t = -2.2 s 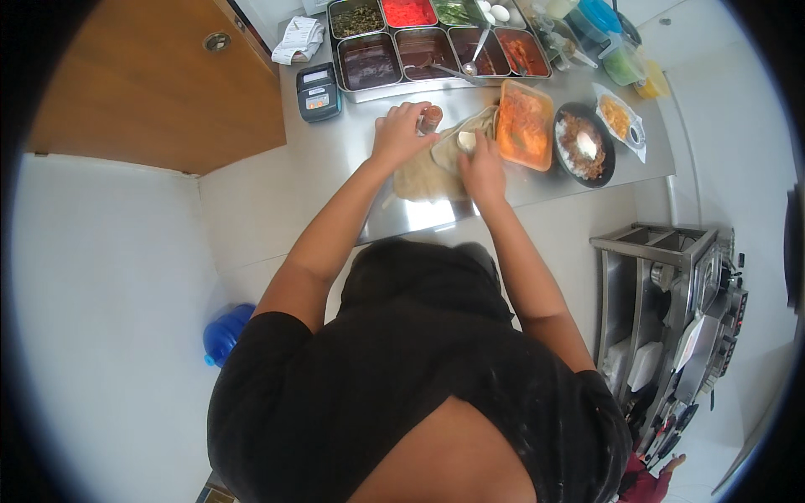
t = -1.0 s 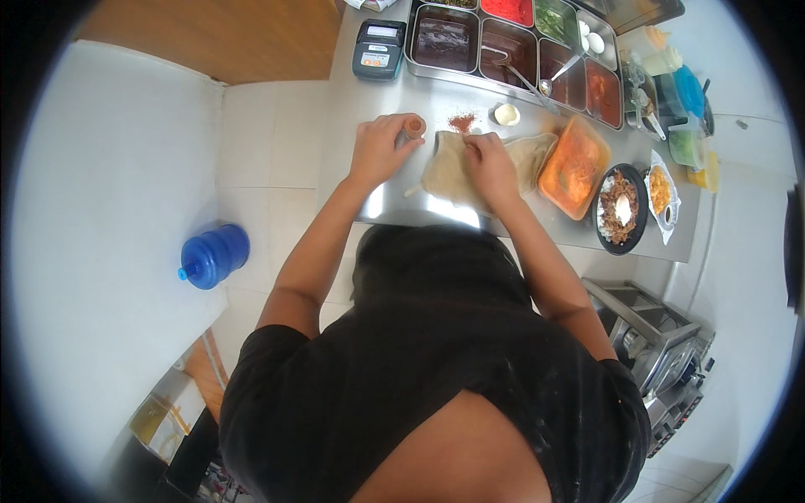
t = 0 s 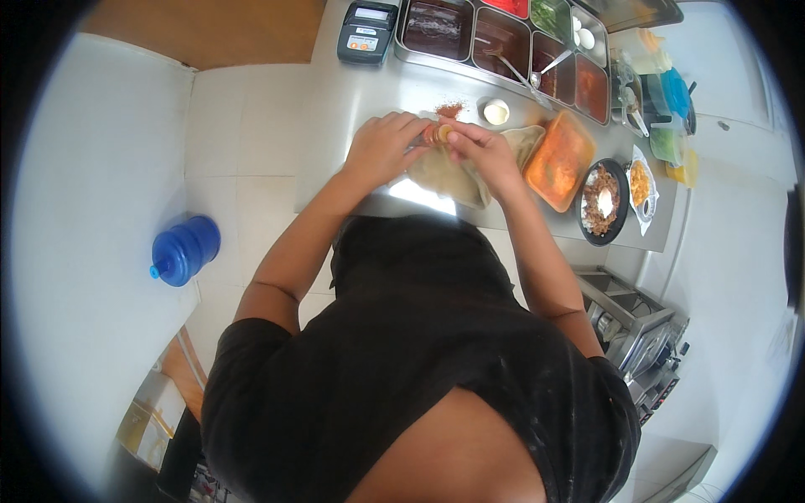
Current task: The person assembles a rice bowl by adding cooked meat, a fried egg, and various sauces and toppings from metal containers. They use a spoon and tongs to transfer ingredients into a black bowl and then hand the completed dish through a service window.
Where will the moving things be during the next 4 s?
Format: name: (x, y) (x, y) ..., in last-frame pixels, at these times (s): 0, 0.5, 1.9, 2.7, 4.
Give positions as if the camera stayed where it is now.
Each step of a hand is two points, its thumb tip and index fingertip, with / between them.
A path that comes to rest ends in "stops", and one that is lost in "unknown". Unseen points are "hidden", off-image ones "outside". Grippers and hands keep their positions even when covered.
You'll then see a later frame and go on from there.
small red chili spice bottle: (428, 135) (435, 142) (421, 88) (427, 82) (532, 100)
small yellow bottle cap: (444, 132) (449, 146) (428, 85) (429, 76) hidden
empty eggshell: (496, 112) (496, 112) (490, 96) (583, 30) hidden
beige cleaning cloth: (460, 170) (460, 170) (460, 170) (479, 154) (348, 131)
left hand: (425, 150)/(428, 125) (430, 155)/(437, 131) (428, 100)/(424, 75) (464, 187)/(473, 176) (369, 131)/(361, 105)
right hand: (447, 135)/(439, 125) (454, 144)/(442, 132) (487, 117)/(483, 96) (580, 37)/(578, 19) (546, 112)/(551, 92)

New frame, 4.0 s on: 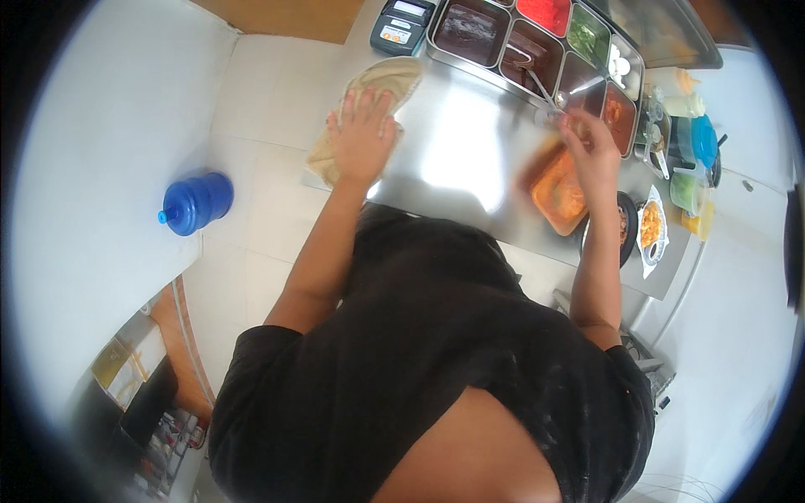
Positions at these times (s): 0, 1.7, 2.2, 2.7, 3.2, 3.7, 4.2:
small red chili spice bottle: (553, 118) (578, 192) (542, 185) (545, 218) (559, 243) (632, 251) (628, 235)
small yellow bottle cap: hidden hidden hidden (550, 220) (568, 248) (627, 240) (620, 224)
beige cleaning cloth: (366, 116) (418, 98) (405, 148) (454, 167) stops
left hand: (389, 120)/(386, 94) (483, 103)/(473, 74) (449, 137)/(439, 116) (530, 230)/(550, 205) (565, 268)/(591, 249) (485, 153)/(501, 130) (447, 140)/(458, 121)
right hand: (565, 132)/(573, 113) (581, 203)/(593, 186) (547, 199)/(563, 181) (552, 232)/(571, 219) (585, 261)/(574, 243) (644, 262)/(648, 258) (641, 244)/(643, 239)

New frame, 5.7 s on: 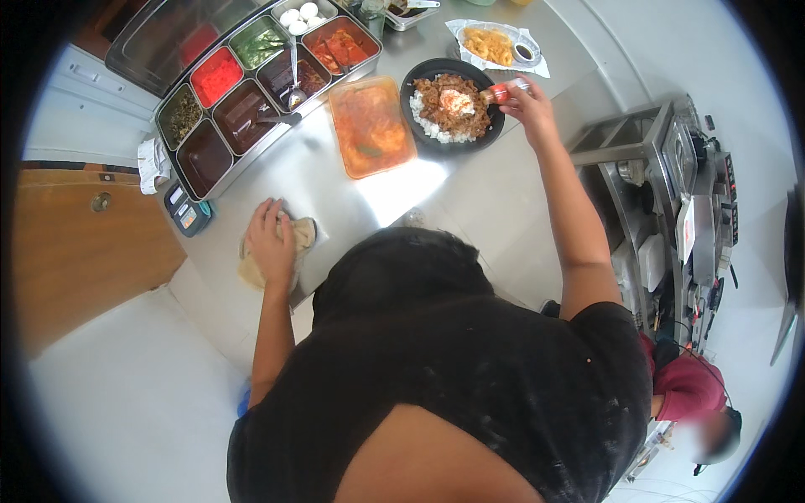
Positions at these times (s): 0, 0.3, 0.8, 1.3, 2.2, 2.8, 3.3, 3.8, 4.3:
small red chili spice bottle: (504, 92) (519, 85) (518, 77) (497, 92) (380, 28) stops
small yellow bottle cap: (487, 96) (500, 87) (499, 76) (480, 101) (418, 49) (378, 22) stops
glass shaker of black seasoning: hidden hidden hidden outside outside (377, 1) (413, 16) (459, 95) (465, 92)
left hand: (285, 220)/(279, 203) (288, 224)/(281, 208) (285, 220)/(278, 203) (451, 124)/(449, 99) (372, 32)/(367, 27) (333, 13)/(354, 2) (399, 21)/outside (462, 105)/(452, 82) (408, 111)/(396, 98)
right hand: (510, 84)/(516, 77) (524, 79)/(532, 74) (514, 74)/(524, 70) (508, 86)/(500, 78) (539, 85)/(527, 78) (572, 108)/(564, 100) (471, 75)/(477, 40) (467, 121)/(467, 85) (467, 105)/(471, 77)

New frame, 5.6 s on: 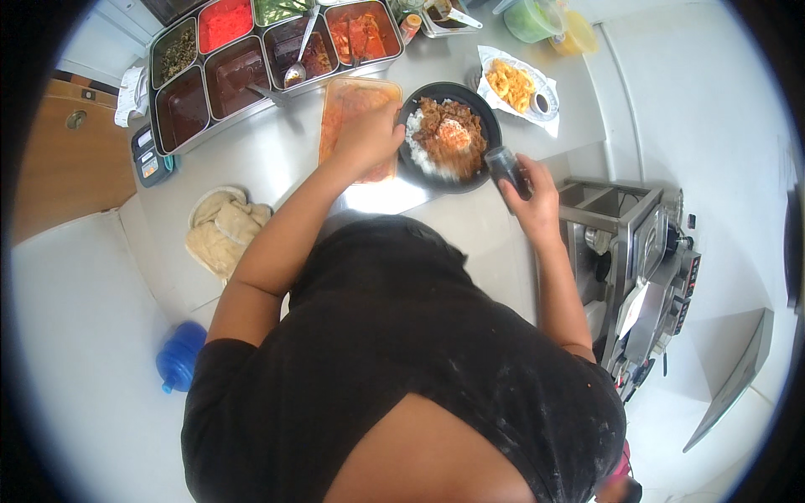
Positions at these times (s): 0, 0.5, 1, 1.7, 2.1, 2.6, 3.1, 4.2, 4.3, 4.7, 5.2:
glass shaker of black seasoning: (508, 174) (508, 163) (500, 113) outside outside outside outside stops
glass shaker of green herbs: (407, 5) (407, 5) (407, 5) (407, 5) (407, 5) (448, 42) (493, 94) (529, 112) (509, 122) (510, 152) (514, 117)
left hand: (401, 131)/(397, 111) (394, 112)/(387, 87) (495, 121)/(502, 82) outside outside (415, 2)/outside (489, 114)/(498, 83) (401, 115)/(402, 94) stops
right hand: (502, 184)/(518, 157) (501, 173)/(519, 144) (483, 129)/(502, 93) (506, 139)/(518, 120) (515, 149)/(527, 131) (517, 132)/(530, 112) (518, 85)/(492, 76) (539, 105)/(557, 109) (521, 113)/(545, 108) (528, 144)/(552, 138) (501, 114)/(528, 104)

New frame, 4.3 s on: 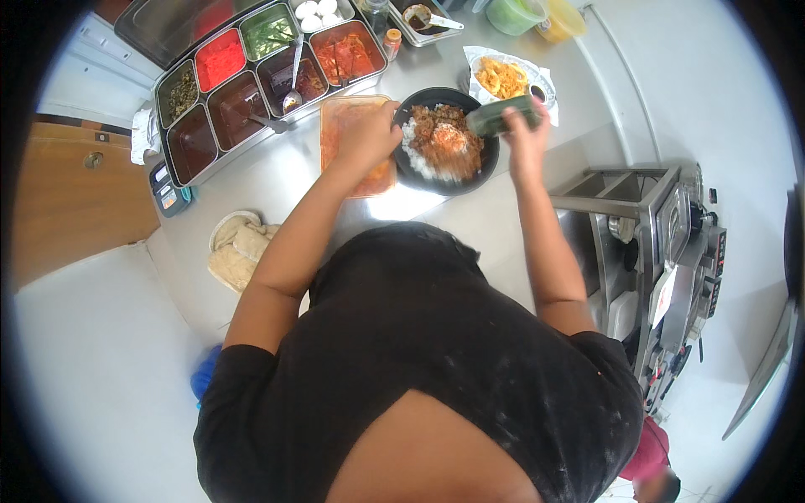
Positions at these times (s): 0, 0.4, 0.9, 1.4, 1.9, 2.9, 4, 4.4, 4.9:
glass shaker of green herbs: (503, 117) (508, 147) (505, 111) (510, 127) (505, 108) (464, 58) (384, 21) stops
left hand: (396, 127)/(395, 105) (394, 126)/(394, 105) (394, 128)/(396, 107) (396, 125)/(397, 104) (393, 128)/(396, 107) (387, 124)/(380, 89) (245, 236)/(230, 223) (249, 233)/(232, 218) unknown
right hand: (513, 106)/(538, 97) (524, 136)/(549, 126) (491, 110)/(518, 96) (503, 122)/(530, 105) (503, 99)/(531, 90) (472, 34)/(458, 38) (291, 41)/(296, 32) (298, 12)/(304, 7) (290, 10)/(301, 6)

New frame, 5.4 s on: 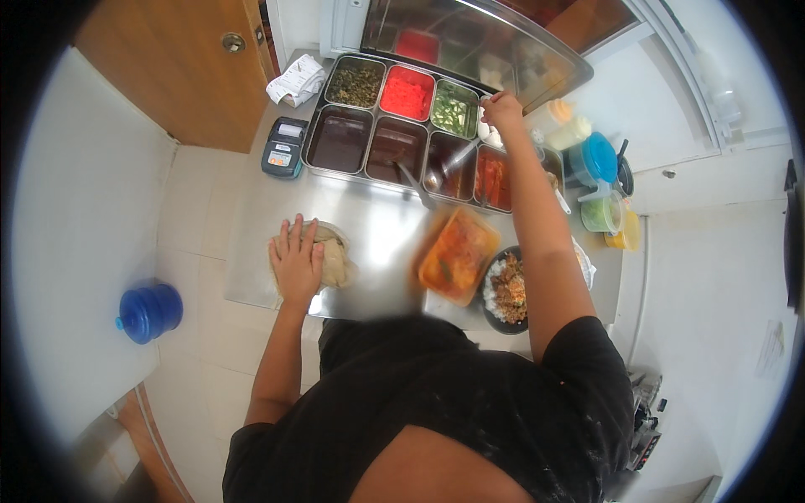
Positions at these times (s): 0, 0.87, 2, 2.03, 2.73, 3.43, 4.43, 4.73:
metal tongs: (473, 101) (476, 102) (544, 310) (544, 310) (528, 200) (407, 101) stops
right hand: (484, 100)/(491, 102) (493, 102)/(501, 102) (554, 325)/(563, 327) (555, 325)/(564, 327) (548, 221)/(560, 221) (421, 99)/(425, 105) (418, 100)/(426, 109) (418, 105)/(424, 110)

